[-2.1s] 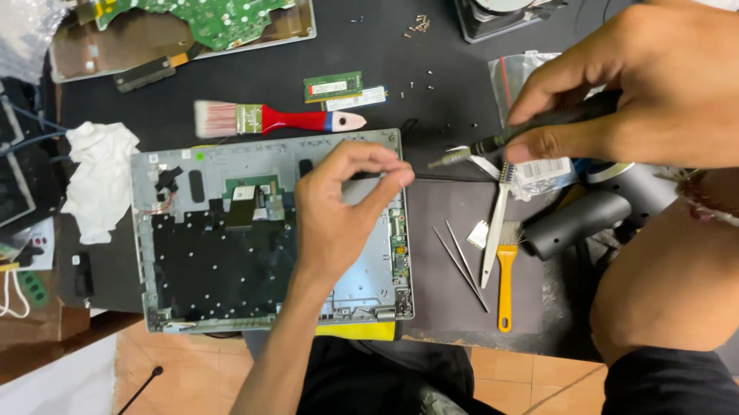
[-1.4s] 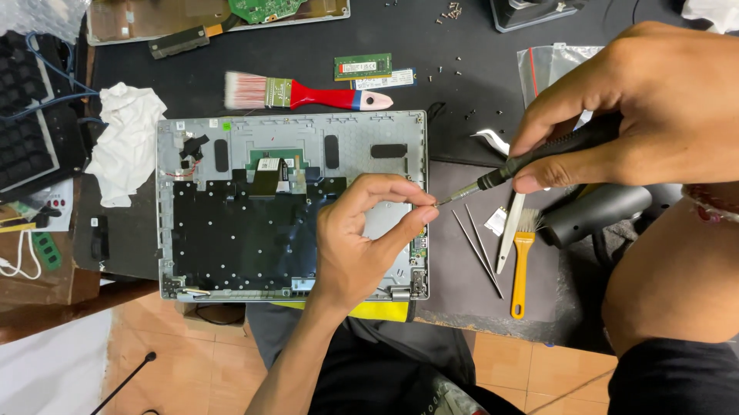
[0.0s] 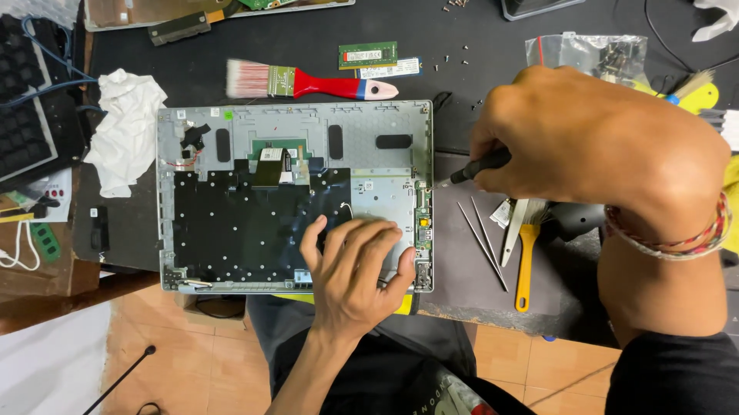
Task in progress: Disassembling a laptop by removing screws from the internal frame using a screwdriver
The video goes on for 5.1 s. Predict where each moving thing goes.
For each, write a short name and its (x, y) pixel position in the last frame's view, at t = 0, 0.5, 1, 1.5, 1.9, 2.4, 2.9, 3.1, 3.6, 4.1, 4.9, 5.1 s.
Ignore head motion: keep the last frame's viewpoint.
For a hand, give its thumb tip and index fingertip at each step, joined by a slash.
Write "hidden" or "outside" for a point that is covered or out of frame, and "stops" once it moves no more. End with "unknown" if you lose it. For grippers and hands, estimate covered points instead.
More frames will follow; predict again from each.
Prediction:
black precision screwdriver: (483, 165) (478, 169) (476, 167) (470, 178) (469, 182) (470, 178) (473, 171) (471, 178) (471, 167) (469, 178) stops
right hand: (502, 173)/(509, 185) (499, 178)/(517, 187) (477, 177)/(486, 186) (476, 191)/(498, 192) (487, 190)/(486, 190) (479, 180)/(489, 178) (458, 181)/(507, 179) (481, 183)/(502, 188) (453, 180)/(508, 179) (473, 188)/(487, 176) (463, 183)/(508, 177) (467, 185)/(502, 179)

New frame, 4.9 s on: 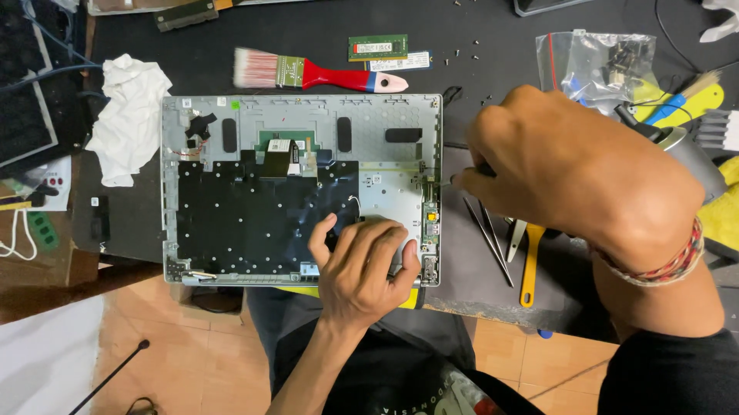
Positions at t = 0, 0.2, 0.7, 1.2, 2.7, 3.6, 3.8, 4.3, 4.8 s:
black precision screwdriver: (485, 168) (483, 171) (478, 166) (476, 176) (484, 176) (475, 176) (488, 170) (533, 152) (535, 150)
left hand: (412, 237)/(403, 238) (412, 239)/(404, 238) (411, 238)/(403, 239) (411, 238)/(402, 240) (410, 237)/(401, 239) (410, 238)/(401, 240) (412, 240)/(402, 238) (435, 235)/(424, 206) (413, 205)/(434, 179)
right hand: (474, 178)/(518, 173) (477, 181)/(512, 175) (464, 176)/(514, 174) (474, 185)/(500, 170) (465, 191)/(507, 172) (475, 186)/(508, 176) (494, 183)/(523, 174) (543, 161)/(541, 151) (549, 154)/(540, 152)

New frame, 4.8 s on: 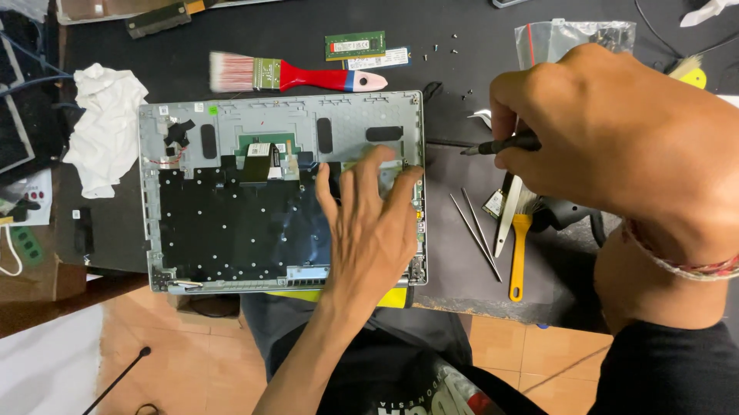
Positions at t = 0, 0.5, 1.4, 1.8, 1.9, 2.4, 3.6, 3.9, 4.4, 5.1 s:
black precision screwdriver: (516, 142) (515, 140) (512, 140) (511, 148) (491, 180) (438, 227) (414, 234) (408, 236) (411, 241) (416, 244)
left hand: (398, 203)/(416, 175) (400, 212)/(407, 193) (396, 229)/(407, 202) (400, 235)/(408, 205) (413, 248)/(408, 204) (433, 270)/(406, 204) (427, 267)/(398, 206) (422, 266)/(396, 208) (423, 266)/(397, 210) (420, 264)/(399, 214)
right hand: (530, 146)/(521, 144) (520, 149)/(515, 138) (513, 153)/(513, 135) (511, 162)/(511, 153) (495, 189)/(495, 184) (460, 231)/(457, 232) (431, 258)/(419, 234) (436, 253)/(409, 225) (427, 254)/(426, 228) (439, 236)/(436, 224)

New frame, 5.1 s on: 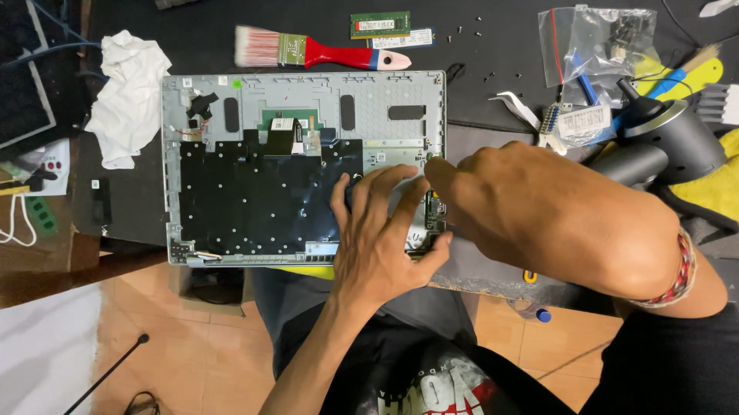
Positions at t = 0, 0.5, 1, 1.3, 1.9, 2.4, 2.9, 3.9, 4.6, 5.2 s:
black precision screwdriver: (445, 214) (450, 214) hidden hidden hidden (441, 214) (445, 216) (547, 152) (612, 70) (606, 57)
left hand: (446, 237)/(428, 186) (446, 237)/(428, 186) (446, 238)/(425, 192) (447, 238)/(425, 185) (446, 235)/(427, 181) (446, 238)/(426, 184) (447, 237)/(426, 183) (491, 168)/(484, 166) (504, 57)/(523, 43) (454, 39)/(470, 2)
right hand: (469, 206)/(465, 195) (460, 217)/(469, 196) (451, 226)/(443, 207) (465, 222)/(435, 193) (464, 210)/(444, 177) (456, 220)/(454, 184) (463, 210)/(457, 196) (558, 135)/(557, 125) (628, 47)/(626, 50) (627, 29)/(629, 42)

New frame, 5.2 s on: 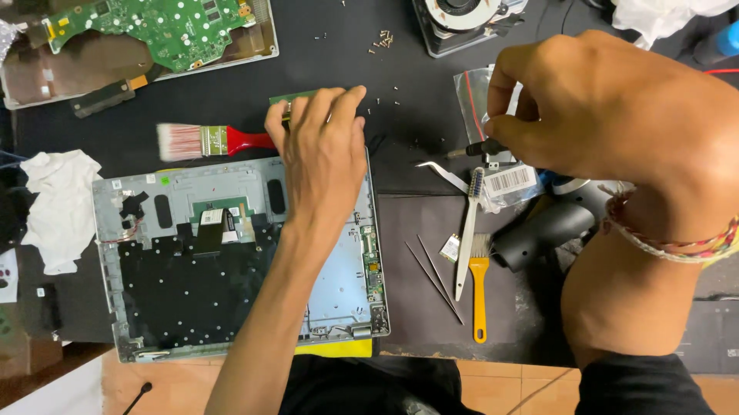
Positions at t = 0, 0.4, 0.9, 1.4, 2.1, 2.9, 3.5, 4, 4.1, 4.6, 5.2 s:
black precision screwdriver: (494, 145) (491, 124) (493, 152) (482, 200) (475, 209) (470, 220) (468, 227) (411, 287) (403, 290) (394, 292) (389, 300)
tiny metal screw: hidden hidden hidden (371, 216) (374, 226) (373, 242) (369, 253) (363, 313) (358, 315) (359, 309) hidden
left hand: (359, 123)/(364, 92) (363, 117)/(369, 113) (358, 162)/(358, 150) (370, 232)/(358, 206) (375, 240)/(366, 217) (372, 251)/(363, 247) (377, 281)/(357, 238) (329, 318)/(333, 302) (321, 317)/(330, 301) (327, 318)/(333, 301) (348, 311)/(345, 312)
right hand: (507, 122)/(515, 129) (477, 129)/(506, 126) (470, 157)/(488, 147) (474, 213)/(468, 196) (466, 231)/(462, 212) (453, 242)/(447, 223) (455, 251)/(444, 228) (414, 304)/(410, 289) (406, 306)/(401, 290) (405, 303)/(406, 291) (404, 307)/(421, 305)

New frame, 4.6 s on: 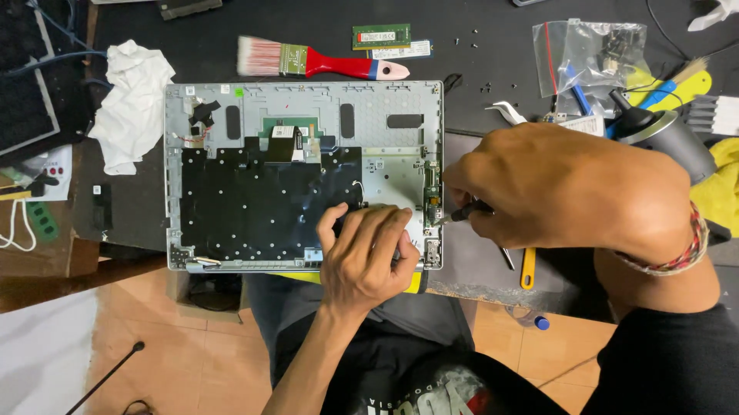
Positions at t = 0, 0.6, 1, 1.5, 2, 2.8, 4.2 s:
left hand: (402, 228)/(408, 215) (421, 226)/(418, 226) (422, 232)/(428, 239) (420, 233)/(425, 241) (428, 239)/(430, 237) (418, 235)/(420, 240) (478, 278)/(476, 275)
right hand: (485, 217)/(481, 211) (484, 219)/(501, 220) (483, 223)/(499, 221) (483, 222)/(501, 226) (480, 223)/(504, 227) (474, 222)/(504, 222) (532, 249)/(501, 147)

